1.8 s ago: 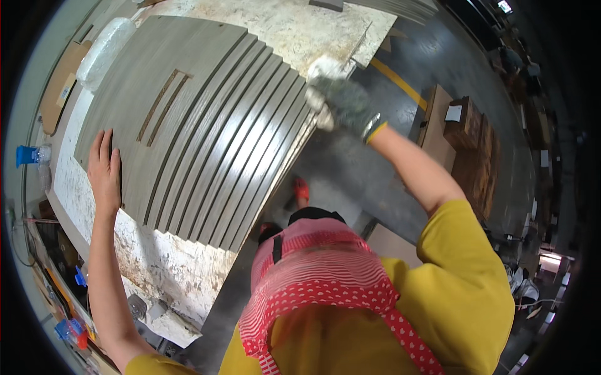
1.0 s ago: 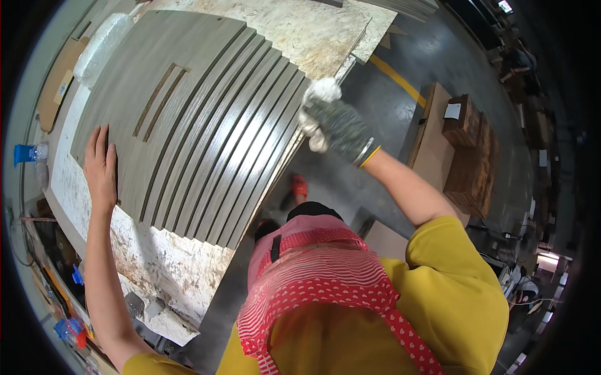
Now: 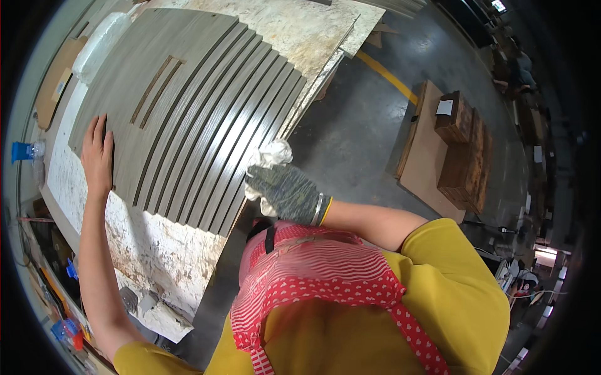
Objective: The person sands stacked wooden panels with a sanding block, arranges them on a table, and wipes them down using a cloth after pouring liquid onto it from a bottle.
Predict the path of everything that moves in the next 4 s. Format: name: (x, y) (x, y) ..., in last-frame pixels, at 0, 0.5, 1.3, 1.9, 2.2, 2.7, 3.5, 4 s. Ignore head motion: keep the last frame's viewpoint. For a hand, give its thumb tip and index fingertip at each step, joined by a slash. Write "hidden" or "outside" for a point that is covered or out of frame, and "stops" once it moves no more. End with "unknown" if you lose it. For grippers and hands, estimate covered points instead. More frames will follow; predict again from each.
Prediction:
white wiping cloth: (268, 166) (252, 193) (234, 231) (235, 206) (242, 186) (255, 155) (231, 224) (223, 245)
left hand: (108, 133)/(102, 115) (110, 126)/(104, 109) (113, 119)/(107, 101) stops
right hand: (271, 190)/(255, 172) (255, 212)/(239, 195) (244, 257)/(225, 245) (241, 222)/(240, 209) (239, 210)/(235, 203) (248, 175)/(240, 160) (239, 246)/(233, 241) (237, 255)/(228, 244)

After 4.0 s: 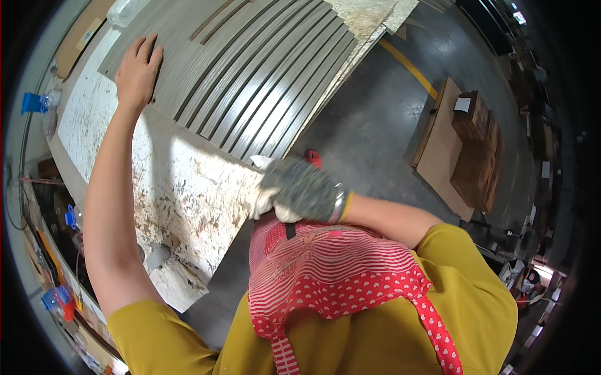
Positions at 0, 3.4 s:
white wiping cloth: (265, 186) (293, 97)
right hand: (279, 198)/(271, 184) (289, 128)/(282, 112)

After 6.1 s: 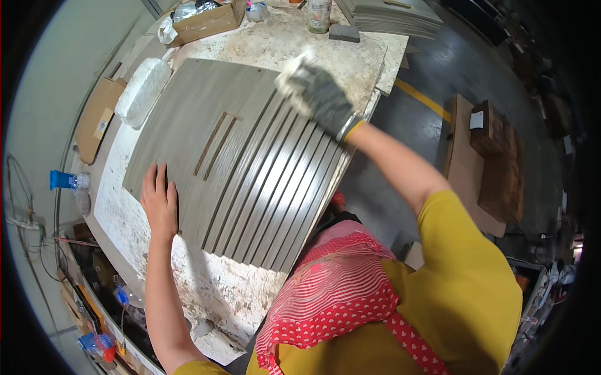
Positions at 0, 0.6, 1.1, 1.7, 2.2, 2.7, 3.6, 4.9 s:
stack of grey wooden panels: (230, 159) (230, 159) (230, 165) (255, 175) (245, 182) (258, 178) (229, 178) (252, 166)
white wiping cloth: (295, 77) (325, 57) stops
left hand: (170, 187)/(162, 168) (160, 180)/(154, 166) (138, 125)/(143, 142) (186, 144)/(195, 160) (171, 156)/(180, 164) (183, 162)/(193, 165) (162, 187)/(180, 188) (170, 215)/(187, 198)
right hand: (290, 106)/(284, 90) (268, 46)/(257, 38) (192, 72)/(183, 71) (236, 79)/(223, 76) (364, 138)/(356, 138) (353, 170)/(348, 173) (304, 136)/(305, 138) (249, 74)/(246, 93)

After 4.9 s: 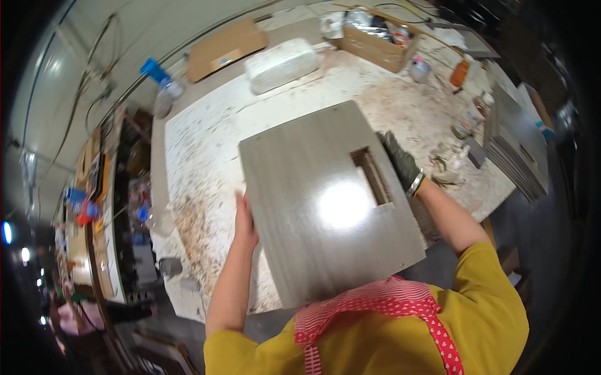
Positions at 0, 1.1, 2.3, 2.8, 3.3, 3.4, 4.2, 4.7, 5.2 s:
stack of grey wooden panels: (329, 202) (337, 210) (342, 226) (348, 235) (344, 228) (345, 226) (336, 215) (332, 206) (331, 202)
left hand: (238, 193)/(261, 188) (254, 197)/(279, 187) (277, 270)/(280, 257) (292, 301)/(280, 284) (300, 299)/(278, 279) (300, 297)/(277, 278) (300, 292)/(280, 277) (306, 290)/(284, 277) (312, 297)/(290, 279)
right hand: (386, 136)/(370, 144) (396, 152)/(382, 162) (418, 225)/(408, 211) (421, 241)/(426, 216) (418, 246)/(422, 218) (417, 247)/(420, 219) (413, 239)/(416, 220) (413, 242)/(415, 225) (412, 250)/(415, 230)

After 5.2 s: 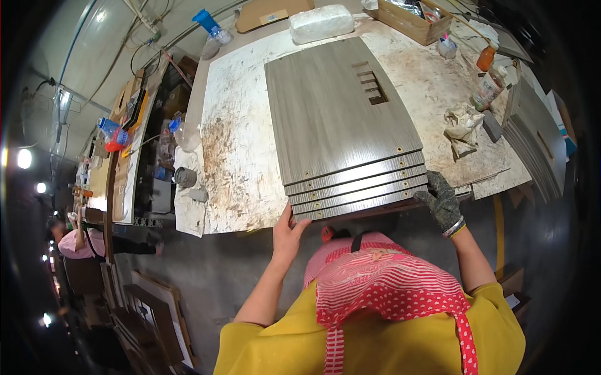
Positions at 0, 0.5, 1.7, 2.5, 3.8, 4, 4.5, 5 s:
stack of grey wooden panels: (343, 127) (344, 133) (348, 128) (342, 121) (339, 118) (339, 116) (333, 108) (333, 108)
left hand: (309, 221)/(292, 200) (302, 211)/(286, 196) (309, 216)/(288, 198) (312, 215)/(288, 198) (314, 218)/(291, 190) (316, 218)/(292, 194) (261, 207)/(265, 203) (279, 151)/(280, 130)
right hand: (416, 195)/(421, 176) (413, 185)/(419, 173) (412, 193)/(417, 176) (403, 193)/(412, 175) (409, 185)/(413, 173) (409, 186)/(412, 171) (433, 143)/(438, 129) (334, 133)/(347, 107)

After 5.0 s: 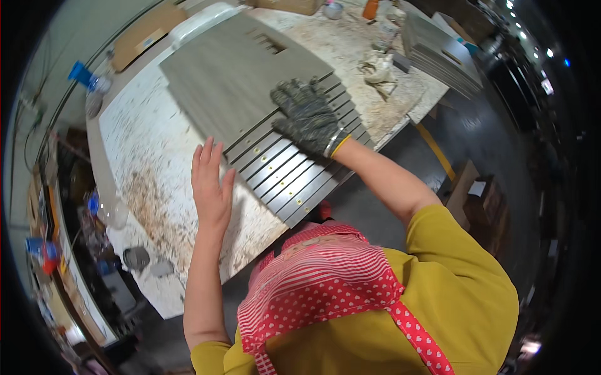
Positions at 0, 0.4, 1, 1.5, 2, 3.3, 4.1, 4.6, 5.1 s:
small grey sanding block: (162, 268) (162, 268) (160, 268) (142, 246) (126, 240) (136, 255) (119, 253) (125, 251) (135, 250)
thin flat grey spatula: hidden hidden (124, 267) (130, 258) (126, 252) (136, 264) (131, 267) stops
left hand: (228, 169)/(220, 145) (241, 160)/(241, 135) (129, 281)/(124, 277) (118, 257)/(120, 259) (113, 247)/(118, 254) (138, 278)/(143, 277) (132, 276)/(137, 277) (130, 273)/(133, 277) (127, 271)/(128, 273)
right hand: (276, 124)/(277, 93) (336, 84)/(341, 64) (165, 262)/(161, 248) (148, 241)/(151, 241) (132, 235)/(125, 235) (142, 243)/(144, 253) (123, 250)/(125, 237) (127, 240)/(135, 246) (140, 241)/(147, 251)

